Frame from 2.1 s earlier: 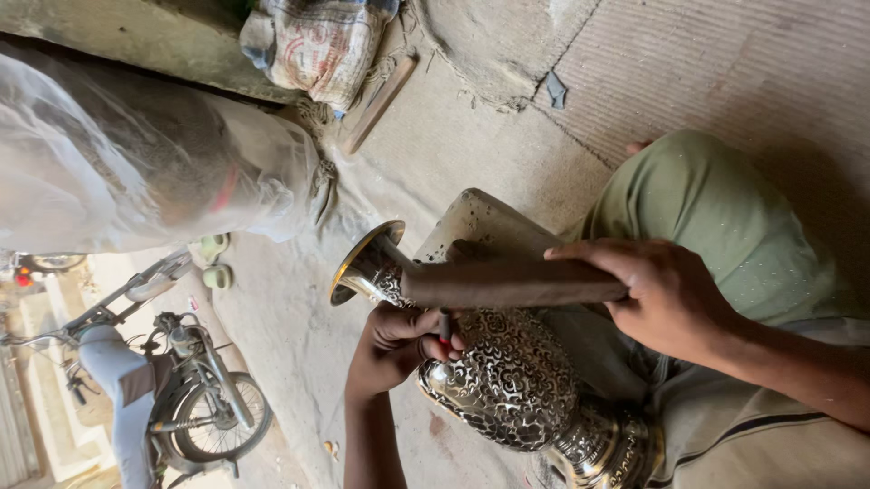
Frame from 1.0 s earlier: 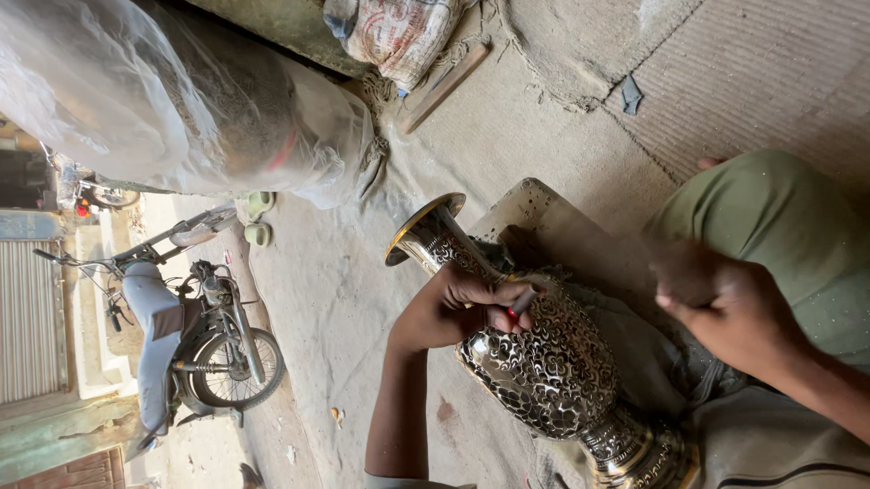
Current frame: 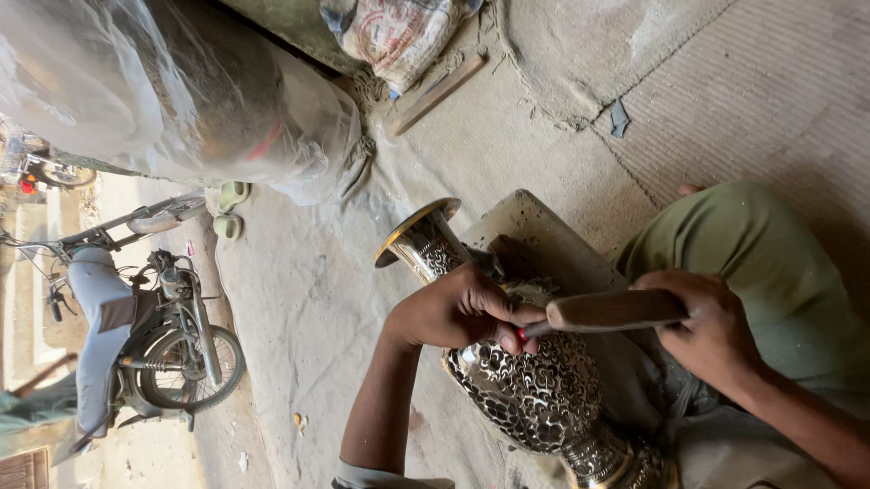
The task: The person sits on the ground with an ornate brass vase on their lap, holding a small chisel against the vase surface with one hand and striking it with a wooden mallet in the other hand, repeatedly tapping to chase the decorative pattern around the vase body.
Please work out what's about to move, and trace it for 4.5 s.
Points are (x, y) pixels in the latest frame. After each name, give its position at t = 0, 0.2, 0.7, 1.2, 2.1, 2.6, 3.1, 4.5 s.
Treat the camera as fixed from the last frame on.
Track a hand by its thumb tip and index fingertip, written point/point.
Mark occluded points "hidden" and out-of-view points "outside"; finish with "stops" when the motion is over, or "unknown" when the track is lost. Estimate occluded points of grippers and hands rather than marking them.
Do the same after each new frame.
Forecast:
wooden mallet stick: (623, 311) (623, 311) (730, 295) (629, 323) (776, 282) (631, 270) (604, 257) (485, 234)
small metal chisel with red band: (531, 331) (533, 333) (539, 335) (537, 333) (548, 334) (502, 282) (501, 305) (485, 317)
left hand: (510, 343)/(548, 319) (509, 345)/(552, 319) (513, 342)/(556, 326) (509, 338)/(556, 324) (524, 346)/(566, 328) (516, 297)/(522, 265) (521, 322)/(486, 287) (494, 333)/(471, 303)
right hand: (643, 314)/(639, 305) (650, 317)/(645, 299) (651, 311)/(660, 291) (652, 326)/(649, 305) (663, 306)/(676, 283) (649, 314)/(660, 294) (682, 272)/(645, 232) (553, 239)/(520, 220)

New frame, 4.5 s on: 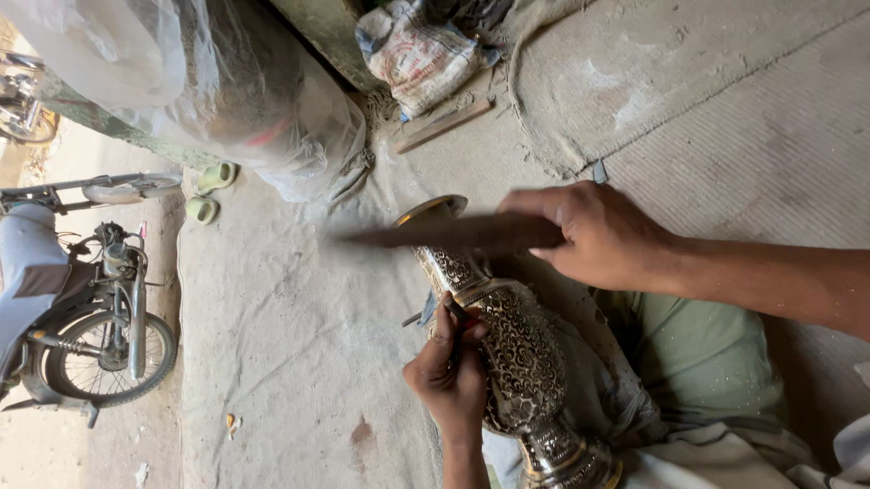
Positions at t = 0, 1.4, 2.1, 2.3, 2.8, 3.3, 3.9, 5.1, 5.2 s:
wooden mallet stick: (476, 232) (495, 265) (507, 217) (509, 216) (515, 232) (535, 213) (492, 198) (483, 203) (490, 200)
small metal chisel with red band: (459, 315) (445, 322) (454, 302) (464, 301) (471, 294) (466, 293) (461, 294) (464, 288) (466, 288)
left hand: (464, 333)/(449, 299) (451, 330)/(452, 312) (458, 327)/(443, 285) (471, 321)/(455, 283) (472, 315)/(460, 270) (481, 310)/(457, 278) (475, 310)/(449, 280) stops
right hand: (535, 246)/(509, 224) (535, 242)/(502, 244) (535, 240)/(522, 228) (542, 231)/(537, 223) (563, 221)/(522, 221) (583, 202)/(541, 199) (543, 209)/(517, 198) (531, 201)/(489, 195) (538, 204)/(508, 202)

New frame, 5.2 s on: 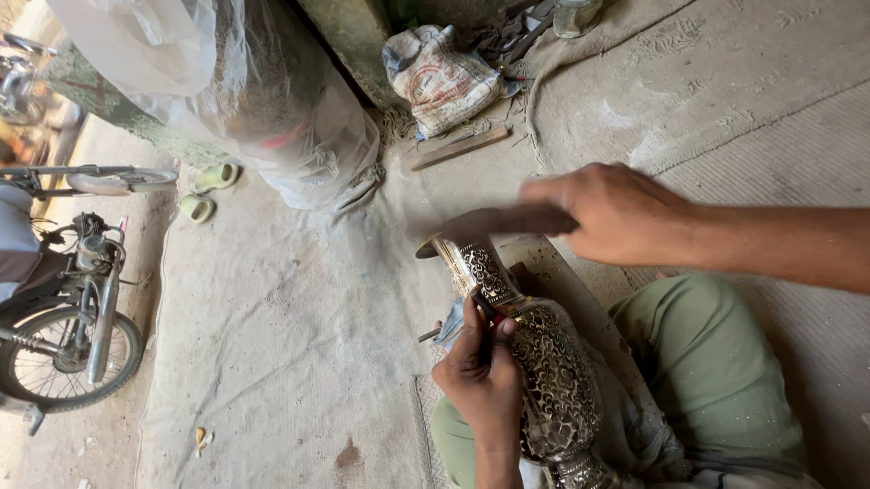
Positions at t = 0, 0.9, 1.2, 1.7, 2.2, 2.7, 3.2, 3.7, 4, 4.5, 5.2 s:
wooden mallet stick: (523, 220) (520, 242) (556, 210) (592, 269) (496, 210) (539, 262) (503, 247) (519, 236) (556, 257) (543, 220) (481, 254)
small metal chisel with red band: (488, 308) (482, 310) (480, 310) (477, 336) (503, 337) (501, 339) (504, 336) (510, 333) (511, 333) (505, 333) (505, 338)
left hand: (494, 331)/(475, 295) (494, 326)/(471, 293) (486, 327)/(468, 294) (498, 345)/(456, 317) (514, 345)/(486, 317) (507, 349)/(482, 321) (515, 344)/(489, 315) (526, 338)/(502, 312) (527, 337)/(510, 314) (524, 338)/(490, 311) (523, 343)/(496, 318)
right hand: (573, 227)/(540, 224) (577, 239)/(549, 234) (579, 198)/(566, 207) (647, 263)/(607, 248) (568, 252)/(542, 231) (578, 234)/(535, 242) (588, 234)/(542, 234) (591, 243)/(553, 225) (575, 236)/(557, 245) (600, 214)/(530, 199) (566, 238)/(536, 243)

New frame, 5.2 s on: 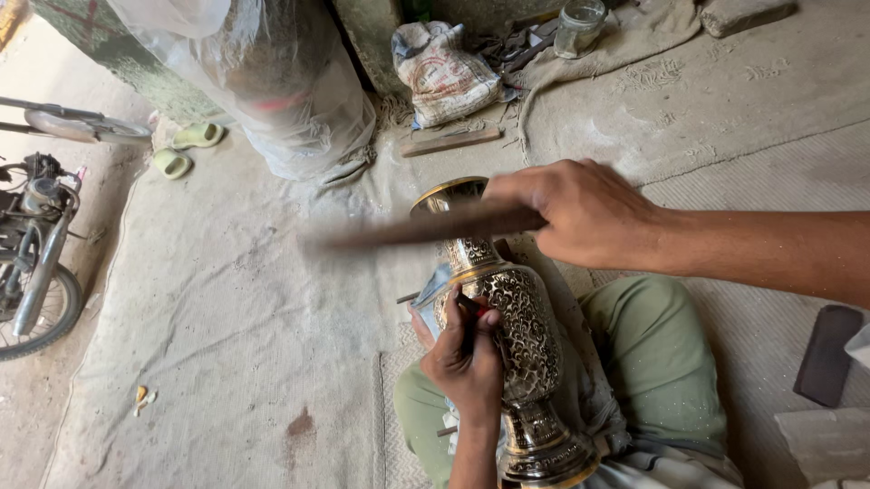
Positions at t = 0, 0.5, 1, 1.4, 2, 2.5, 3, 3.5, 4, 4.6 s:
wooden mallet stick: (462, 224) (479, 223) (514, 241) (514, 243) (490, 230) (531, 221) (507, 221) (422, 243) (494, 258) (449, 243)
small metal chisel with red band: (473, 306) (475, 305) (473, 306) (475, 307) (471, 305) (469, 301) (469, 323) (452, 330) stops
left hand: (488, 313)/(467, 286) (493, 308)/(468, 279) (487, 311)/(473, 289) (487, 313)/(481, 298) (484, 312)/(460, 277) (488, 310)/(461, 277) (478, 332)/(454, 302) (466, 335)/(438, 310) (465, 330)/(456, 314) (460, 335)/(448, 310)
right hand: (540, 219)/(513, 220) (537, 222)/(502, 214) (541, 214)/(515, 221) (553, 228)/(521, 230) (543, 219)/(475, 214) (576, 209)/(548, 204) (560, 222)/(519, 207) (516, 231)/(480, 224) (497, 238)/(509, 253) (523, 231)/(490, 228)

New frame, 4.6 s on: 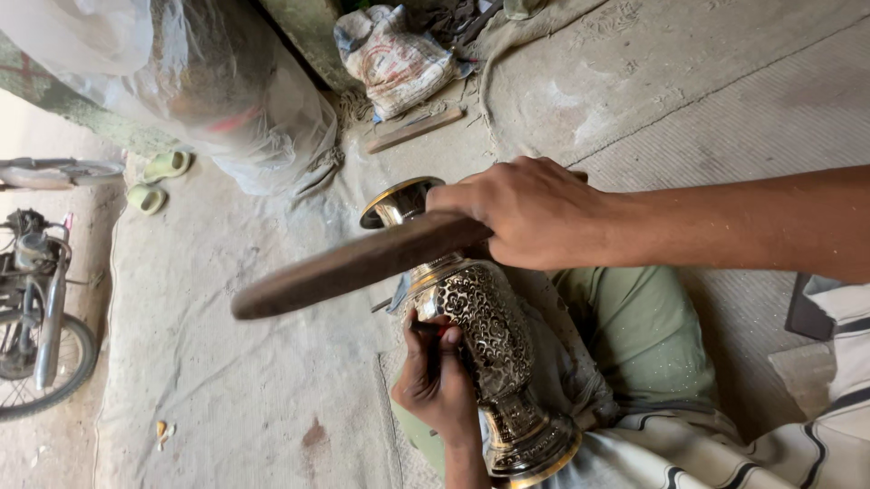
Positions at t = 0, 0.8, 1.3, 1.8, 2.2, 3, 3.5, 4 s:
wooden mallet stick: (408, 246) (473, 238) (422, 227) (428, 193) (450, 213) (420, 226) (454, 260) (434, 258)
small metal chisel with red band: (434, 327) (441, 326) (438, 322) (444, 317) (442, 309) (439, 327) (432, 331) (426, 333)
left hand: (440, 332)/(424, 310) (446, 328)/(429, 303) (451, 323)/(424, 301) (459, 319)/(423, 296) (460, 313)/(422, 292) (449, 335)/(413, 315) (442, 336)/(419, 315) (442, 339)/(407, 316)
right hand: (480, 221)/(447, 223) (506, 201)/(477, 211) (500, 208)/(473, 211) (515, 184)/(468, 170) (525, 189)/(466, 189) (478, 242)/(440, 215) (475, 232)/(467, 242) (478, 230)/(451, 241)

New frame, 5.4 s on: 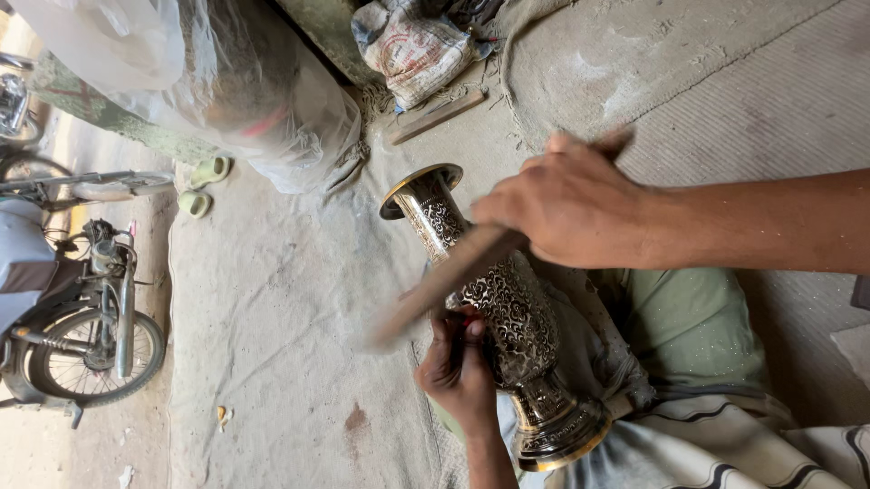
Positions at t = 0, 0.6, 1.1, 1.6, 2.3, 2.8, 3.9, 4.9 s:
wooden mallet stick: (489, 244) (527, 217) (459, 237) (460, 253) (495, 262) (460, 245) (445, 227) (508, 268)
small metal chisel with red band: (459, 316) (462, 310) (471, 320) (462, 325) (459, 331) (460, 331) (479, 339) (482, 343)
left hand: (471, 317)/(464, 301) (485, 323)/(436, 299) (486, 327)/(470, 306) (477, 334)/(448, 305) (473, 338)/(455, 314) (475, 342)/(450, 313) (496, 343)/(457, 324) (498, 344)/(467, 324)
right hand: (515, 210)/(490, 226) (567, 193)/(560, 199) (541, 224)/(488, 211) (541, 226)/(480, 218) (517, 234)/(497, 239) (544, 253)/(518, 229) (535, 230)/(499, 208) (526, 229)/(514, 246)

